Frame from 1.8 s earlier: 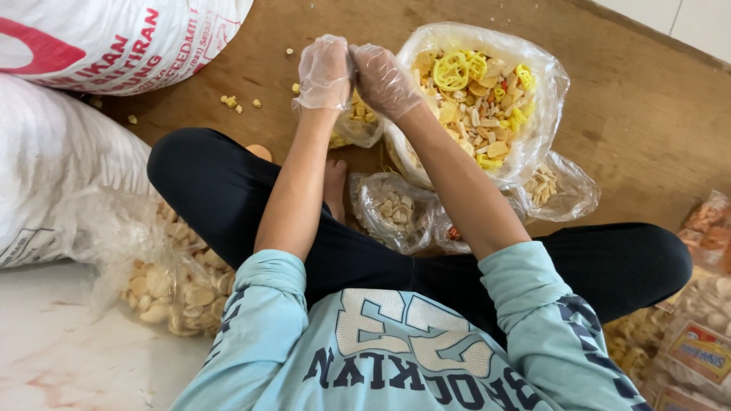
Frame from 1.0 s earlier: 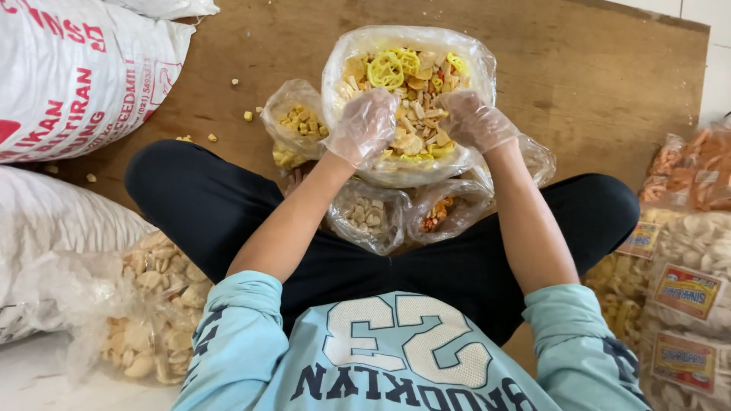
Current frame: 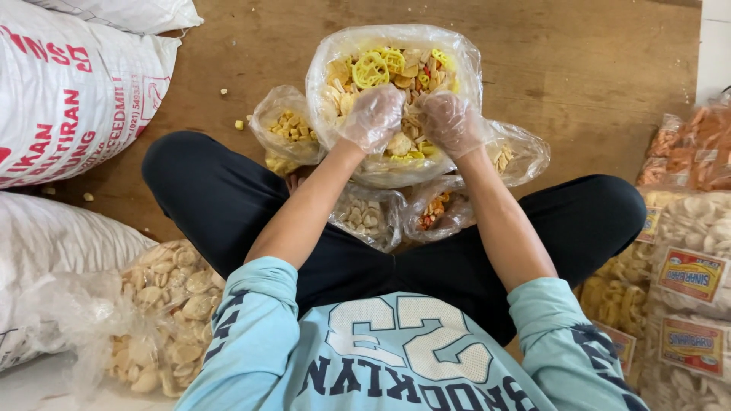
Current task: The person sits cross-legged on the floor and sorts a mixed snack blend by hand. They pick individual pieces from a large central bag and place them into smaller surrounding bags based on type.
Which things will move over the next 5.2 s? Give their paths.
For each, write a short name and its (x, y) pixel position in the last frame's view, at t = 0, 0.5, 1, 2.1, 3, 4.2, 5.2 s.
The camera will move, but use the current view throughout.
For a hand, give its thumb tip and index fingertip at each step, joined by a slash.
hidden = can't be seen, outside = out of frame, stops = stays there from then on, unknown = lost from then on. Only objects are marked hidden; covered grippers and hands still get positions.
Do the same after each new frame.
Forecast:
small cream snack piece: hidden (421, 89) (427, 75) (482, 94) hidden hidden hidden
left hand: (408, 105)/(403, 113) (420, 96)/(417, 88) (419, 85)/(420, 76) (476, 103)/(477, 89) (552, 128)/(553, 135) (408, 85)/(409, 99) (402, 95)/(410, 98)
right hand: (416, 113)/(428, 111) (411, 97)/(414, 89) (420, 82)/(424, 70) (475, 101)/(477, 90) (558, 136)/(558, 133) (450, 106)/(447, 102) (435, 121)/(438, 119)

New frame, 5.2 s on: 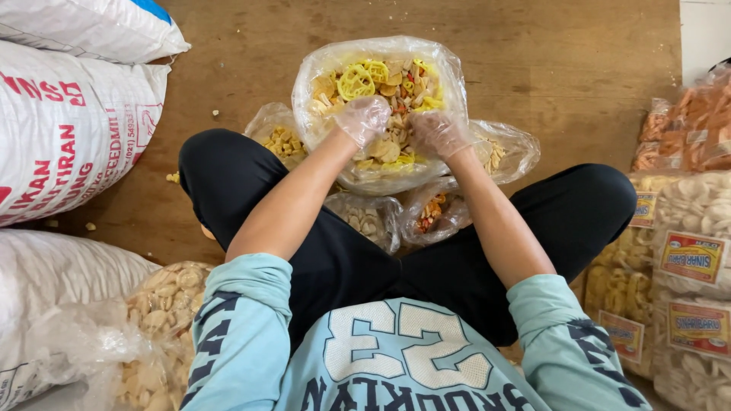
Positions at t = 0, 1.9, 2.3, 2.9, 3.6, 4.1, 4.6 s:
left hand: (377, 110)/(386, 113) (463, 106)/(460, 118) (515, 101)/(515, 115) (516, 107)/(522, 116) (453, 101)/(455, 106) (371, 137)/(370, 139) (380, 118)/(379, 121)
right hand: (414, 132)/(417, 130) (456, 106)/(456, 104) (533, 122)/(529, 124) (544, 130)/(540, 133) (490, 109)/(488, 106) (411, 136)/(415, 131) (400, 125)/(404, 122)

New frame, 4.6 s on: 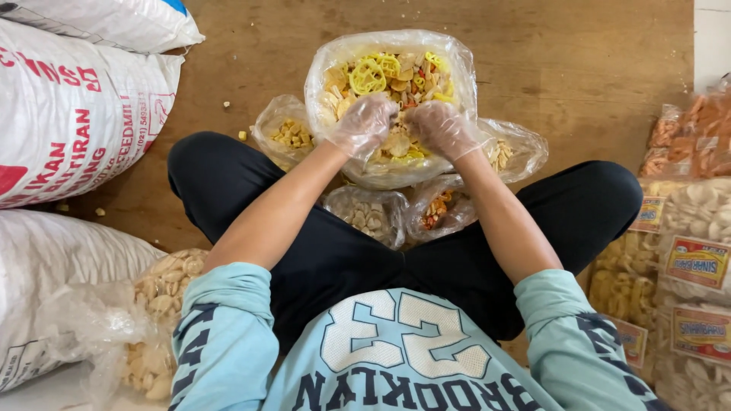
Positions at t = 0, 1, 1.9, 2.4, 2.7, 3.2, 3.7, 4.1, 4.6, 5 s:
small cream snack piece: hidden (407, 94) (413, 93) (436, 95) (475, 103) hidden hidden hidden hidden hidden
left hand: (389, 122)/(387, 125) (410, 98)/(407, 92) (417, 99)/(412, 89) (442, 100)/(435, 94) (477, 101)/(482, 100) (527, 127)/(532, 136) (536, 125)/(533, 141) (527, 127)/(530, 136) (418, 93)/(421, 94) (339, 90)/(353, 84)
right hand: (409, 131)/(413, 128) (405, 98)/(407, 94) (413, 98)/(413, 93) (428, 102)/(434, 98) (469, 108)/(475, 103) (535, 136)/(534, 132) (539, 143)/(536, 142) (536, 139)/(532, 138) (452, 103)/(448, 100) (420, 90)/(414, 90)

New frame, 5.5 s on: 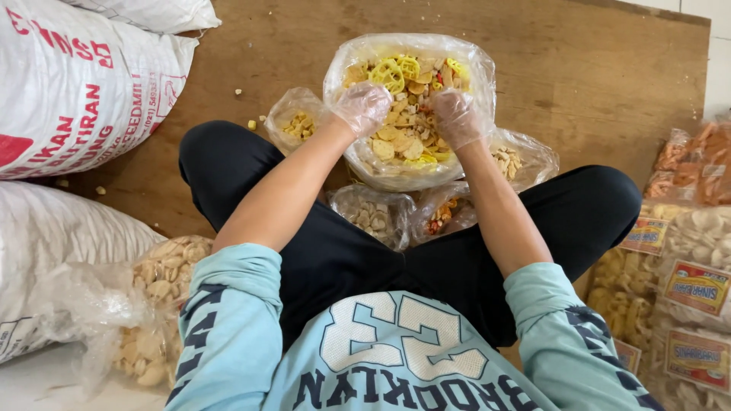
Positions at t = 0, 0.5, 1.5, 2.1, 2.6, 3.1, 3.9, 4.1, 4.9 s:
left hand: (371, 115)/(375, 122) (389, 114)/(387, 119) (411, 91)/(420, 95) (425, 88)/(426, 89) (432, 92)/(427, 88) (432, 95)/(428, 92) (510, 150)/(503, 149) (542, 157)/(536, 156) (547, 162)/(560, 158)
right hand: (447, 107)/(445, 110) (432, 114)/(438, 119) (421, 98)/(421, 98) (421, 90)/(421, 87) (423, 95)/(427, 93) (427, 97)/(428, 92) (516, 141)/(523, 131) (542, 157)/(549, 151) (549, 165)/(556, 159)

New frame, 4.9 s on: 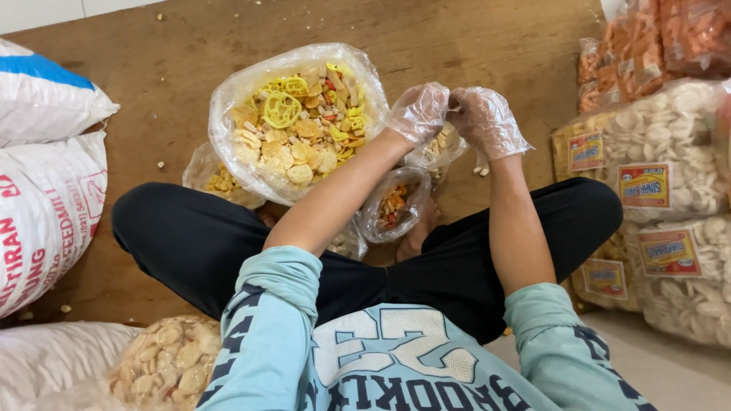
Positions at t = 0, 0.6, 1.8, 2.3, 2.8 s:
left hand: (433, 114)/(444, 105) (268, 120)/(289, 98) (261, 103)/(263, 108) (263, 97)/(267, 98) (244, 107)/(246, 98)
right hand: (443, 115)/(448, 106) (346, 116)/(346, 105) (321, 124)/(326, 125) (312, 108)/(320, 105) (321, 79)/(325, 82)

